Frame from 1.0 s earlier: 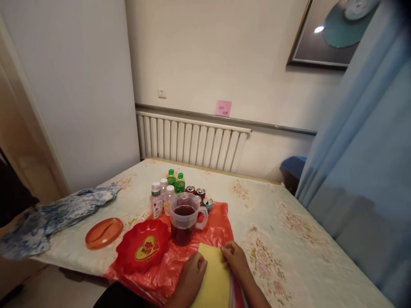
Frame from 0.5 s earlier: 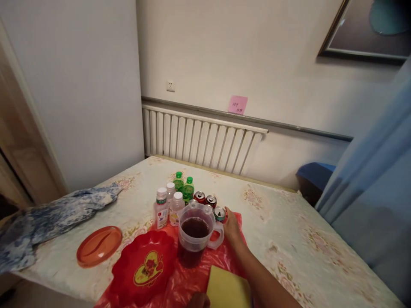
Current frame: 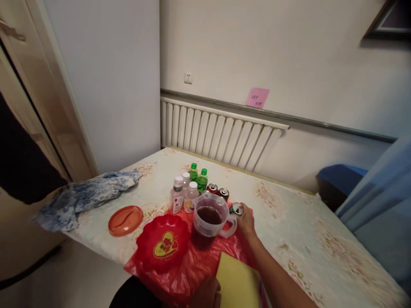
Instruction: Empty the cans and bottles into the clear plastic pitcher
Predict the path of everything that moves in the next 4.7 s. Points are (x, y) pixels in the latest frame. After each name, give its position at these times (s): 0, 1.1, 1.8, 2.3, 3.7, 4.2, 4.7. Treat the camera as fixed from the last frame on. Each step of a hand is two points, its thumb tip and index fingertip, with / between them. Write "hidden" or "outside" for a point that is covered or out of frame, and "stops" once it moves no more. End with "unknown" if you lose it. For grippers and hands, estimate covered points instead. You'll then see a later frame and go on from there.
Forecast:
green drink can: (236, 212) outside outside outside (183, 303) stops
folded yellow cloth: (238, 282) (238, 282) (233, 296) (271, 305) hidden (260, 288) (239, 290)
left hand: (214, 298)/(220, 295) outside/(216, 307) outside/(186, 292) outside/(183, 295) outside/(183, 280) outside/(183, 279) outside/(184, 281)
right hand: (234, 213)/(236, 206) outside/(232, 293) (231, 298)/(226, 283) (284, 293)/(269, 284) unknown

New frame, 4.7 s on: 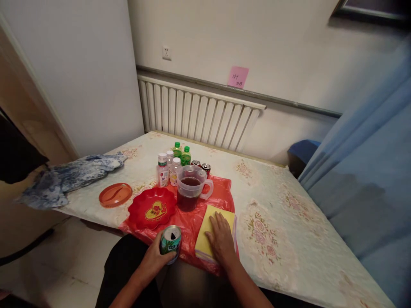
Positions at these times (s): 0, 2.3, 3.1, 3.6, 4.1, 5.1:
green drink can: (171, 243) (164, 187) (161, 187) stops
folded yellow cloth: (215, 234) (210, 222) stops
left hand: (174, 251)/(170, 230) (166, 191)/(162, 180) (163, 192)/(161, 180) (161, 192)/(158, 179) (162, 194)/(158, 180) (162, 196)/(159, 180)

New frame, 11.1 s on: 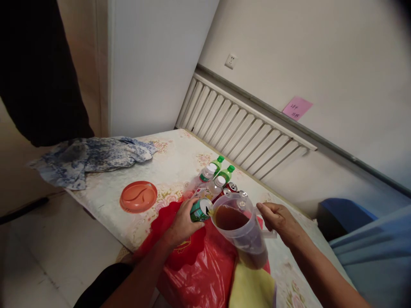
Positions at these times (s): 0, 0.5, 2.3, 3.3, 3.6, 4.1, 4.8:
green drink can: (201, 210) (201, 211) (218, 254) outside outside (327, 295) (294, 248)
left hand: (199, 222)/(201, 201) (199, 222)/(202, 201) (220, 270)/(212, 233) outside/(265, 287) (252, 291)/(250, 281) (246, 289)/(245, 278) (249, 292)/(248, 279)

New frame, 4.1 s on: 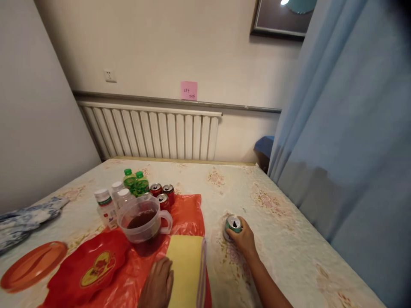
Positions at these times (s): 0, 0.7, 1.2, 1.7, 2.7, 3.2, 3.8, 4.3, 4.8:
green drink can: (232, 228) (214, 208) stops
left hand: (171, 272)/(173, 263) (172, 273)/(173, 263) (172, 273)/(173, 263) (172, 274)/(172, 263) (169, 275)/(173, 266) (168, 274)/(174, 270) (154, 283)/(158, 280) (160, 283)/(162, 279) unknown
right hand: (229, 229)/(234, 217) (211, 210)/(217, 201) (210, 212)/(218, 201) (210, 215)/(215, 206) (220, 231)/(222, 224) (216, 261)/(214, 252) stops

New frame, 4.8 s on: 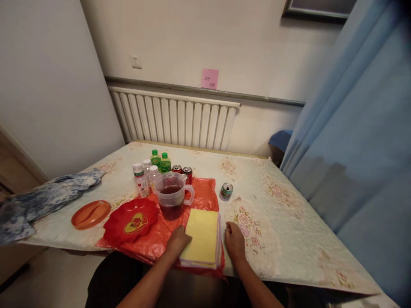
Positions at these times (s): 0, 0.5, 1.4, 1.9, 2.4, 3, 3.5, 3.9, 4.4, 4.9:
red drink can: (184, 180) (184, 180) (184, 180) (184, 180) (184, 180) (184, 180) (192, 185) (200, 189) (210, 194) (204, 230)
right hand: (229, 230)/(226, 224) (229, 230)/(226, 223) (229, 230)/(226, 224) (229, 229)/(226, 223) (218, 217)/(215, 219) (206, 192)/(203, 190) unknown

